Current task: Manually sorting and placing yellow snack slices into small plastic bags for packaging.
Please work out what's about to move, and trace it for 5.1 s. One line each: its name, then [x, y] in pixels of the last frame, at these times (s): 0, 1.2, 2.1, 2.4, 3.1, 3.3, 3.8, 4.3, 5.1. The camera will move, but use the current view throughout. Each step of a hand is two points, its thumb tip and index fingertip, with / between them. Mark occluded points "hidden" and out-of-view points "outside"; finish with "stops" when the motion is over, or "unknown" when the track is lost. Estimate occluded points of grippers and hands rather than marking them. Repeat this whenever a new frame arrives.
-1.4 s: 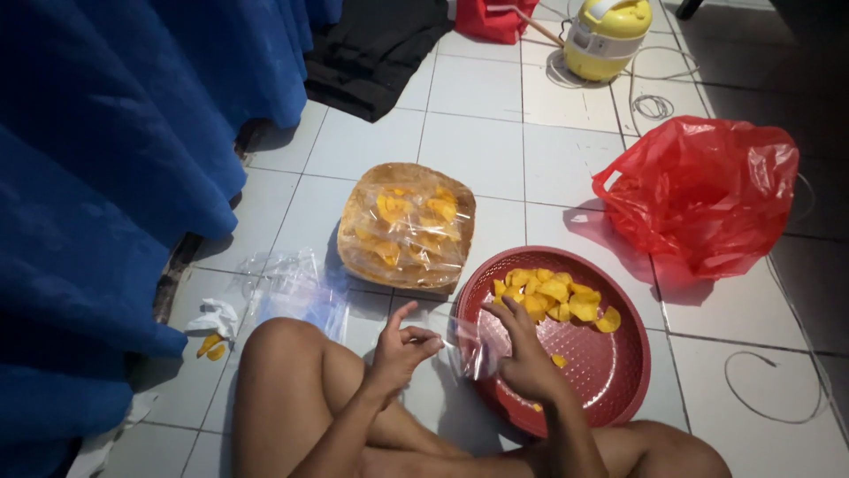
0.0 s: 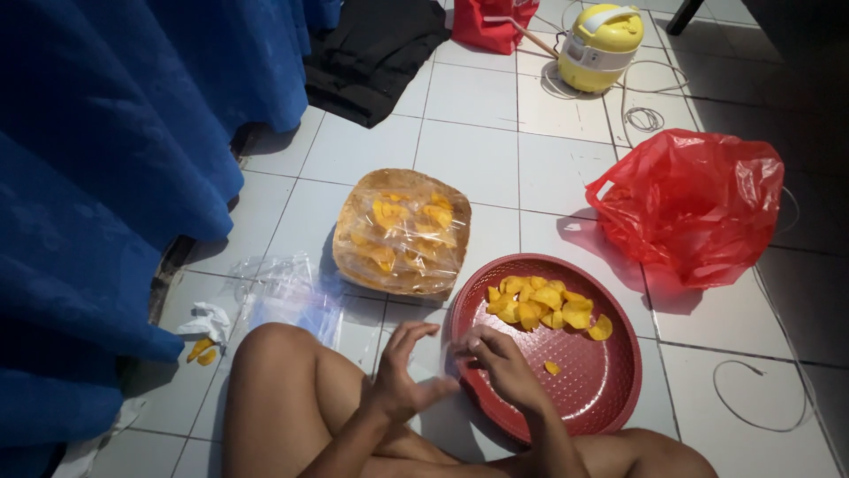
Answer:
small clear plastic bag: [458, 361] [464, 370] [484, 340] [481, 340] [488, 341] [491, 335] [477, 329] [480, 331] [472, 354]
left hand: [458, 384]/[439, 329] [445, 367]/[432, 385] [454, 327]/[452, 332] [443, 319]/[444, 325] [459, 329]/[457, 330] [462, 333]/[458, 323] [459, 347]/[434, 285] [483, 333]/[495, 316] [469, 358]/[444, 308]
right hand: [470, 337]/[458, 350] [465, 388]/[455, 339] [509, 342]/[518, 337] [499, 330]/[533, 304] [521, 379]/[498, 318] [505, 360]/[492, 318] [502, 343]/[479, 332] [482, 348]/[468, 317] [598, 330]/[588, 317]

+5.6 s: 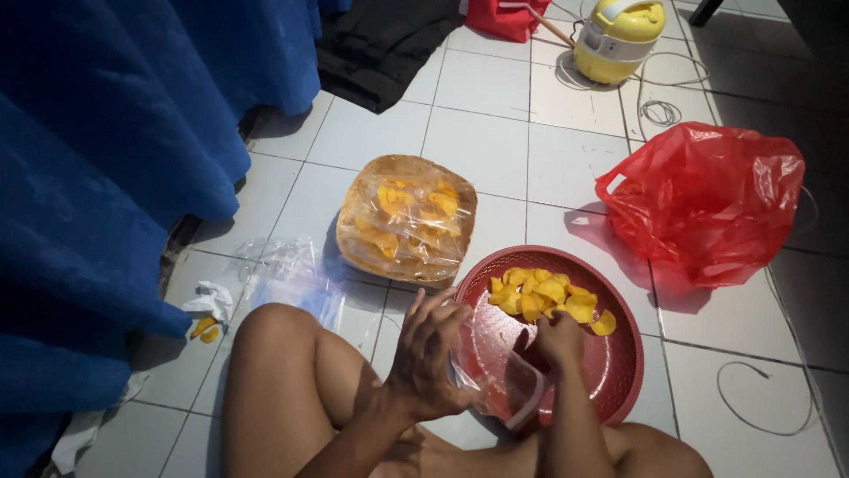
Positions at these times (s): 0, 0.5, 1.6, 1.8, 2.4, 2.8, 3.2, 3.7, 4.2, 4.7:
small clear plastic bag: [494, 372] [478, 360] [473, 363] [471, 364] [475, 356] [474, 355] [473, 347] [472, 352] [447, 329] [447, 335]
yellow snack slice: hidden hidden [460, 368] [454, 372] [448, 360] [447, 359] [443, 354] [450, 360] [437, 358] [436, 339]
small yellow snack piece: [550, 360] [550, 360] [550, 360] [550, 360] [550, 360] [550, 360] [550, 320] hidden hidden hidden
large yellow snack slice: [602, 323] [602, 323] [602, 323] [602, 323] [602, 323] [602, 323] [602, 323] [602, 323] [601, 326] [575, 331]
left hand: [497, 380]/[468, 311] [482, 367]/[451, 307] [482, 395]/[465, 318] [475, 377]/[463, 320] [468, 367]/[445, 314] [463, 365]/[441, 310] [463, 364]/[444, 310] [480, 368]/[449, 309] [457, 355]/[435, 311] [453, 354]/[426, 321]
right hand: [541, 315]/[554, 313] [536, 312]/[534, 321] [488, 381]/[488, 380] [464, 388]/[470, 386] [597, 342]/[603, 341] [548, 359]/[569, 360] [547, 332]/[550, 337] [488, 369]/[494, 356] [607, 315]/[613, 318] [588, 319]/[608, 322]

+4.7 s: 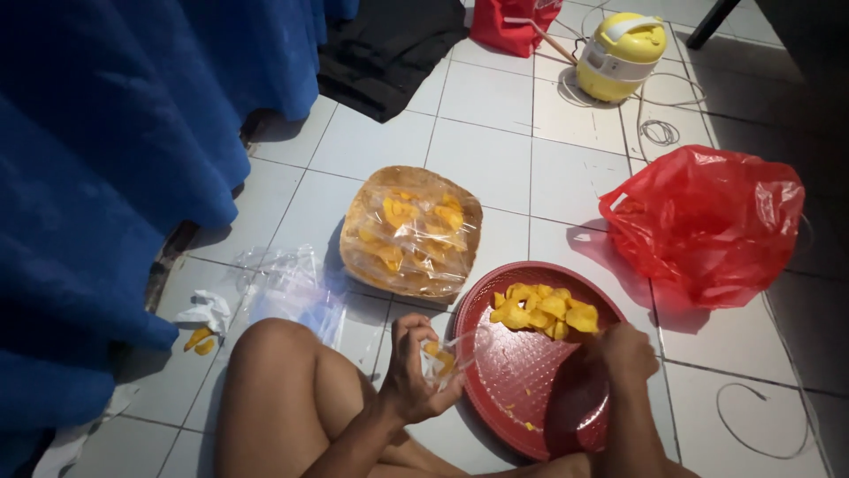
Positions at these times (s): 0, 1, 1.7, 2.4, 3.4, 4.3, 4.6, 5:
small clear plastic bag: [454, 355] [479, 376] [469, 360] [496, 338] [520, 339] [498, 307] [492, 305] [488, 303]
yellow snack slice: [442, 358] [443, 371] [441, 367] [457, 335] [490, 354] [452, 335] [451, 332] [445, 330]
large yellow snack slice: [579, 350] [505, 368] [489, 352] [532, 340] [526, 335] [471, 306] [468, 303] [463, 301]
left hand: [459, 375]/[433, 340] [483, 395]/[452, 346] [459, 376]/[446, 341] [438, 328]/[462, 313] [487, 335]/[508, 322] [441, 306]/[485, 307] [437, 304]/[479, 305] [432, 302]/[476, 305]
right hand: [590, 338]/[610, 341] [522, 347]/[520, 361] [506, 338]/[495, 343] [559, 334]/[545, 337] [552, 331]/[543, 336] [579, 328]/[582, 321] [527, 330]/[536, 323] [535, 317]/[532, 330]

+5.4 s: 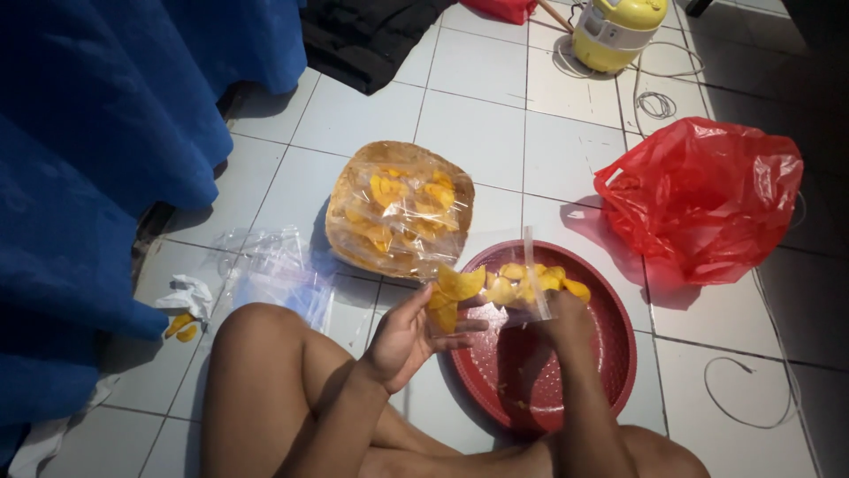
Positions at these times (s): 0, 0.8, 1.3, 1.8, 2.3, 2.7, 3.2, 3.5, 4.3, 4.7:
small clear plastic bag: [488, 283] [503, 296] [503, 314] [507, 307] [497, 280] [511, 287] [510, 298] [493, 317] [482, 298] [474, 302]
yellow snack slice: [443, 311] [454, 321] [469, 344] [474, 344] hidden hidden hidden hidden hidden hidden
large yellow snack slice: [460, 281] [473, 294] [490, 319] hidden hidden hidden hidden hidden hidden hidden
round yellow snack slice: hidden [564, 305] [508, 298] [495, 303] [450, 287] [469, 303] [467, 314] [457, 346] hidden hidden
thin adhesive backing strip: [535, 274] hidden hidden hidden [524, 246] [544, 249] [521, 254] [499, 275] [480, 266] [477, 273]
left hand: [431, 283]/[473, 283] [448, 292]/[479, 290] [469, 314]/[472, 304] [470, 310]/[508, 316] [471, 315]/[490, 294] [481, 316]/[486, 311] [478, 311]/[483, 289] [465, 299]/[470, 303] [435, 280]/[443, 280] [442, 282]/[451, 287]
right hand: [530, 297]/[542, 303] [568, 327]/[577, 292] [536, 336]/[535, 295] [544, 324]/[548, 287] [580, 305]/[579, 265] [544, 296]/[552, 269] [548, 292]/[540, 285] [526, 303]/[517, 304] [572, 278]/[559, 283] [536, 312]/[545, 310]

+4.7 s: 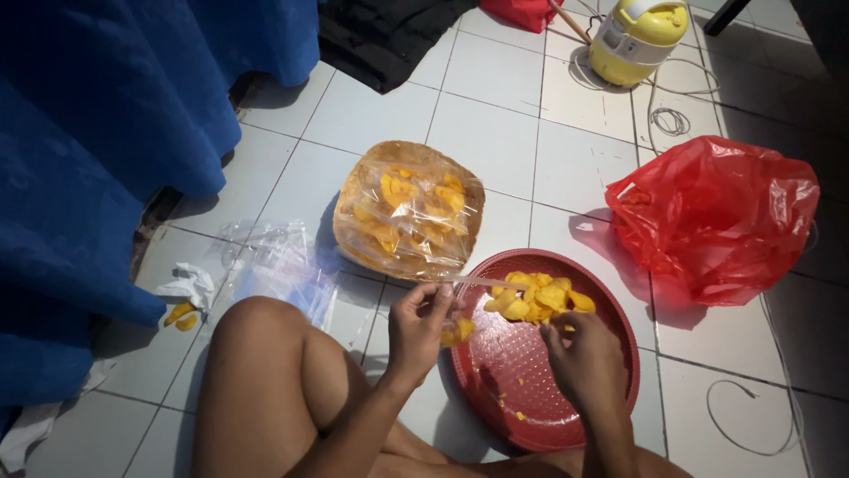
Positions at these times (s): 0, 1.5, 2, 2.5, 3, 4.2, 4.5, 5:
small clear plastic bag: [480, 311] [531, 387] [540, 408] [532, 396] [451, 361] [426, 330] [424, 330] [416, 327]
thin adhesive backing strip: [484, 281] [546, 371] [551, 395] [603, 396] [698, 372] hidden hidden hidden
left hand: [449, 288]/[457, 294] [505, 395]/[519, 397] [525, 413]/[534, 415] [476, 381]/[489, 372] [369, 328]/[386, 337] [399, 302]/[357, 278] [414, 308]/[363, 311] [401, 300]/[353, 354]
right hand: [542, 325]/[551, 323] [549, 443]/[533, 389] [550, 439]/[556, 405] [639, 439]/[630, 399] [755, 355]/[734, 342] [404, 343]/[409, 355] [407, 342]/[406, 336] [444, 309]/[444, 322]

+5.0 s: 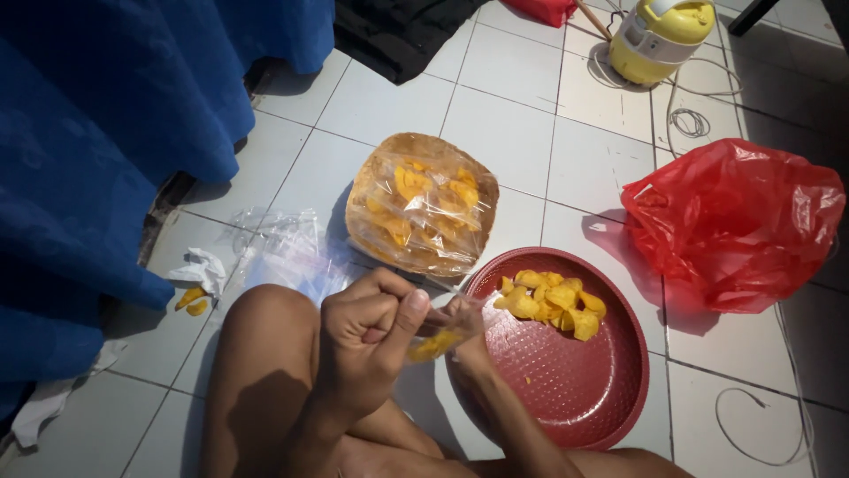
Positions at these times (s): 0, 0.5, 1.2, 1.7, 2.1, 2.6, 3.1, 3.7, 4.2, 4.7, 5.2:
small clear plastic bag: [435, 323] [388, 287] [407, 300] [416, 306] [429, 316] [434, 331] [424, 381] [433, 400] [434, 370] [387, 341] [376, 342]
left hand: [420, 294]/[370, 347] [340, 260]/[305, 326] [369, 273]/[345, 275] [383, 280]/[363, 278] [394, 285]/[385, 241] [396, 292]/[412, 285] [393, 337]/[404, 332] [414, 358]/[421, 355] [410, 331]/[417, 325] [344, 296]/[355, 292] [344, 310]/[350, 304]
right hand: [454, 304]/[453, 317] [442, 350]/[408, 316] [443, 350]/[407, 331] [417, 337]/[417, 297] [413, 334]/[412, 291] [428, 334]/[442, 306] [434, 324]/[430, 304] [419, 338]/[413, 314] [410, 338]/[423, 306] [417, 312]/[425, 306] [428, 338]/[414, 292]

